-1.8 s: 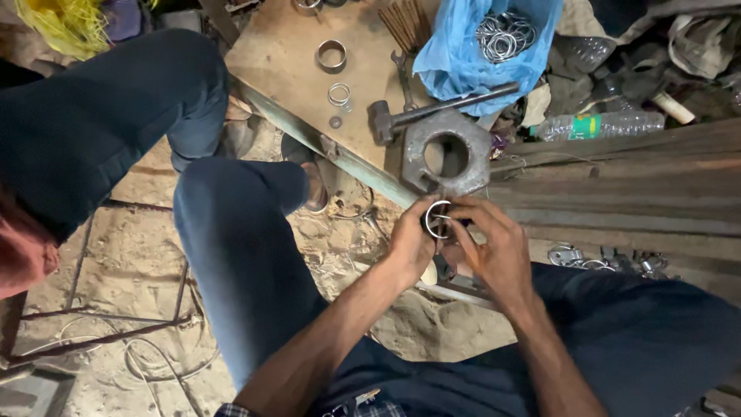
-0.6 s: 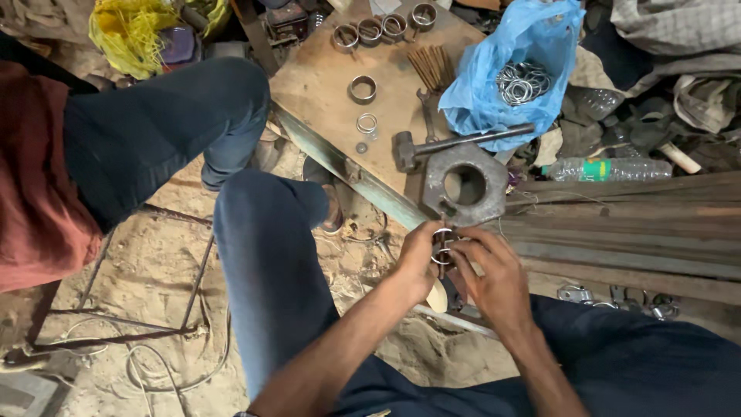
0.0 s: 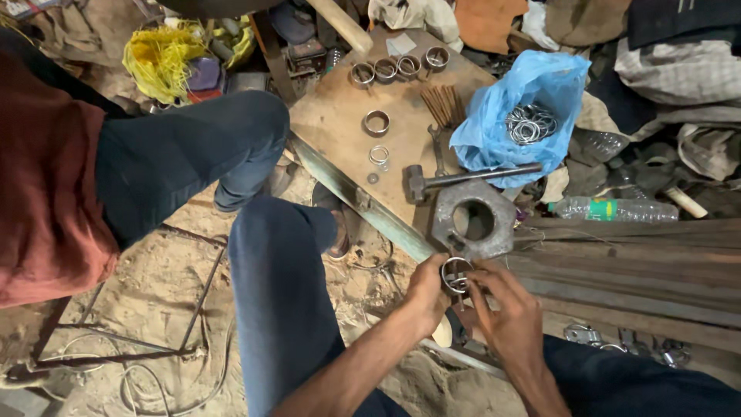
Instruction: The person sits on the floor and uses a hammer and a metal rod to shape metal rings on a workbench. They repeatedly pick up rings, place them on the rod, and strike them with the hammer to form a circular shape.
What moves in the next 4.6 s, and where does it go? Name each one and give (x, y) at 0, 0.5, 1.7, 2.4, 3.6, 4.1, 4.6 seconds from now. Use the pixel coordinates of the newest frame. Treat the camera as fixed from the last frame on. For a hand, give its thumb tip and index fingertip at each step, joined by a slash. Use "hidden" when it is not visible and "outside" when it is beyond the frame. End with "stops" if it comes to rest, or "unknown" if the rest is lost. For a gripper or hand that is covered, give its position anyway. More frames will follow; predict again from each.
steel sleeve with pin and ring: (456, 275) (472, 274) (397, 100) stops
steel sleeve with drilled holes: (376, 123) (376, 123) (376, 123) (376, 123) (444, 230) (437, 242) (436, 238)
left hand: (443, 256)/(460, 261) (446, 255)/(468, 256) (406, 254)/(420, 247) (413, 259)/(427, 254) (449, 239)/(442, 216) (432, 232)/(437, 230) (423, 225)/(423, 229)
right hand: (472, 286)/(473, 273) (486, 278)/(487, 266) (412, 99)/(407, 91) (407, 95)/(404, 91) (461, 252)/(462, 241) (532, 163)/(531, 153) (543, 124)/(546, 116)

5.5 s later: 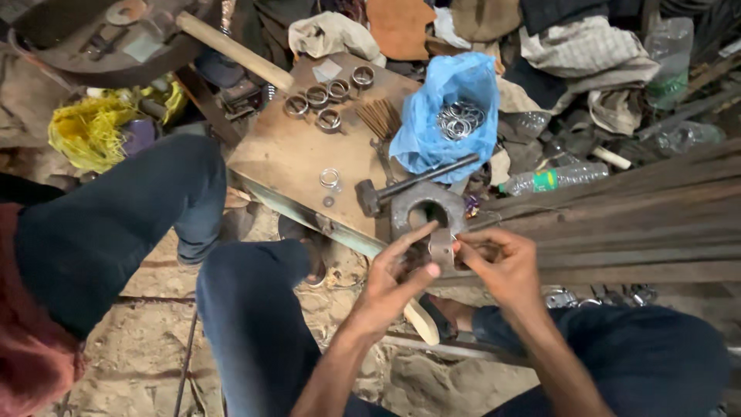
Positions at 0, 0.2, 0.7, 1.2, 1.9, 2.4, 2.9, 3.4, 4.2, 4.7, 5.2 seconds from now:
steel sleeve with drilled holes: (440, 248) (435, 256) (387, 240) (365, 239) (401, 246) (426, 258) (423, 253) (434, 253) stops
thin shiny steel ring: (456, 247) (449, 252) hidden hidden (387, 247) (418, 257) (418, 252) (429, 254) stops
left hand: (433, 266)/(436, 227) (424, 259)/(430, 230) (381, 242)/(382, 223) (353, 240)/(352, 217) (384, 248)/(383, 226) (415, 255)/(416, 237) (413, 253)/(413, 233) (420, 250)/(420, 232) stops
right hand: (459, 247)/(459, 239) (453, 254)/(451, 245) (423, 181)/(422, 179) (376, 119)/(392, 121) (460, 266)/(466, 257) (476, 261)/(476, 252) (473, 258)/(472, 251) (456, 268)/(457, 255) stops

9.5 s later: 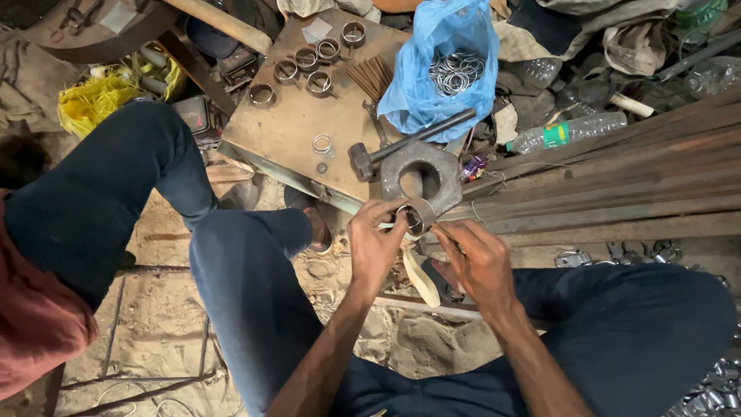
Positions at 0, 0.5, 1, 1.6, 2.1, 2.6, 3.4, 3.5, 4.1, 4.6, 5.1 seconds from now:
steel sleeve with drilled holes: (417, 217) (416, 217) (415, 216) (416, 211) (429, 208) (416, 202) (421, 204) (421, 202) (426, 212) (425, 212) (397, 220)
thin rusty metal pin: (439, 232) (438, 232) (438, 230) (441, 226) (440, 218) (427, 214) (432, 217) (431, 216) (433, 229) (429, 228) (404, 226)
thin shiny steel ring: (409, 217) (408, 218) (406, 217) (408, 214) (427, 205) (410, 201) (413, 200) (412, 199) (426, 209) (423, 214) (402, 220)
left hand: (403, 215)/(404, 199) (403, 214)/(405, 199) (402, 214)/(402, 200) (405, 216)/(405, 196) (455, 255)/(406, 173) (427, 226)/(398, 173) (434, 239)/(409, 177) (438, 246)/(405, 172) (451, 259)/(426, 182) (441, 252)/(425, 183) (363, 267)/(406, 182)
right hand: (438, 236)/(437, 224) (436, 237)/(437, 224) (439, 236)/(444, 222) (437, 242)/(441, 221) (454, 241)/(455, 230) (441, 241)/(440, 225) (451, 241)/(450, 226) (451, 240)/(449, 223) (441, 227)/(443, 208) (441, 227)/(444, 218) (416, 222)/(417, 196)

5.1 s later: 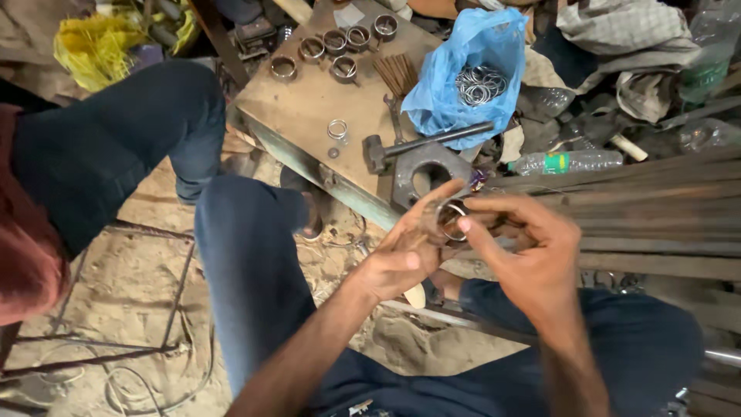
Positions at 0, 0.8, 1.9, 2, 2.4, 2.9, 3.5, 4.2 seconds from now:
steel sleeve with drilled holes: (448, 220) (424, 219) (414, 44) (411, 18) (423, 19) (413, 22) (413, 33) (413, 33)
thin rusty metal pin: (449, 228) (428, 230) (415, 55) (414, 36) (413, 35) (413, 34) (411, 43) (411, 43)
thin shiny steel ring: (455, 221) (424, 218) hidden hidden hidden hidden hidden hidden
left hand: (417, 262)/(458, 185) (430, 257)/(425, 189) (400, 191)/(362, 154) (403, 196)/(372, 160) (412, 210)/(409, 207) (414, 231)/(424, 213) (410, 226)/(409, 205) (422, 238)/(422, 222)
right hand: (468, 225)/(474, 200) (440, 223)/(436, 212) (419, 32)/(416, 19) (415, 3)/outside (425, 10)/(419, 7) (413, 15)/(415, 9) (454, 69)/(465, 76) (477, 110)/(490, 98)

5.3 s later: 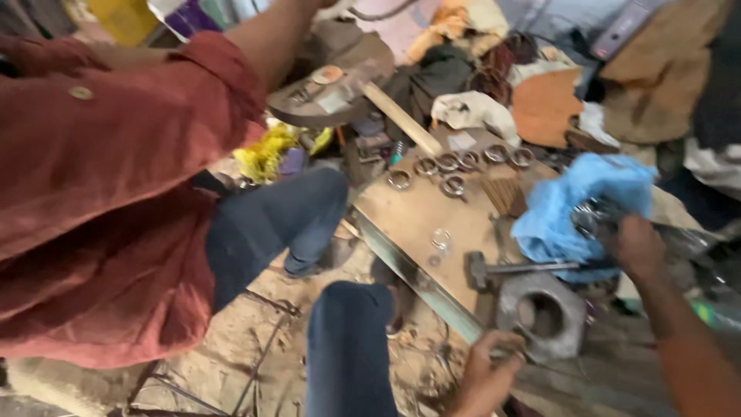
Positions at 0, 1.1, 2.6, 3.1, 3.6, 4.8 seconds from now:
small bunch of shiny steel rings: hidden (608, 218) (534, 367) (529, 350) (501, 343) (445, 235)
thin shiny steel ring: hidden hidden (572, 389) (572, 381) (625, 221) (556, 368)
left hand: (521, 356)/(520, 339) (525, 357)/(525, 344) (541, 366)/(552, 334) (529, 353)/(539, 334) (502, 340)/(514, 325) (444, 230)/(452, 220)
right hand: (593, 233)/(604, 222) (623, 217)/(621, 207) (551, 368)/(539, 368) (560, 359)/(547, 348) (614, 214)/(621, 207) (571, 374)/(567, 357)

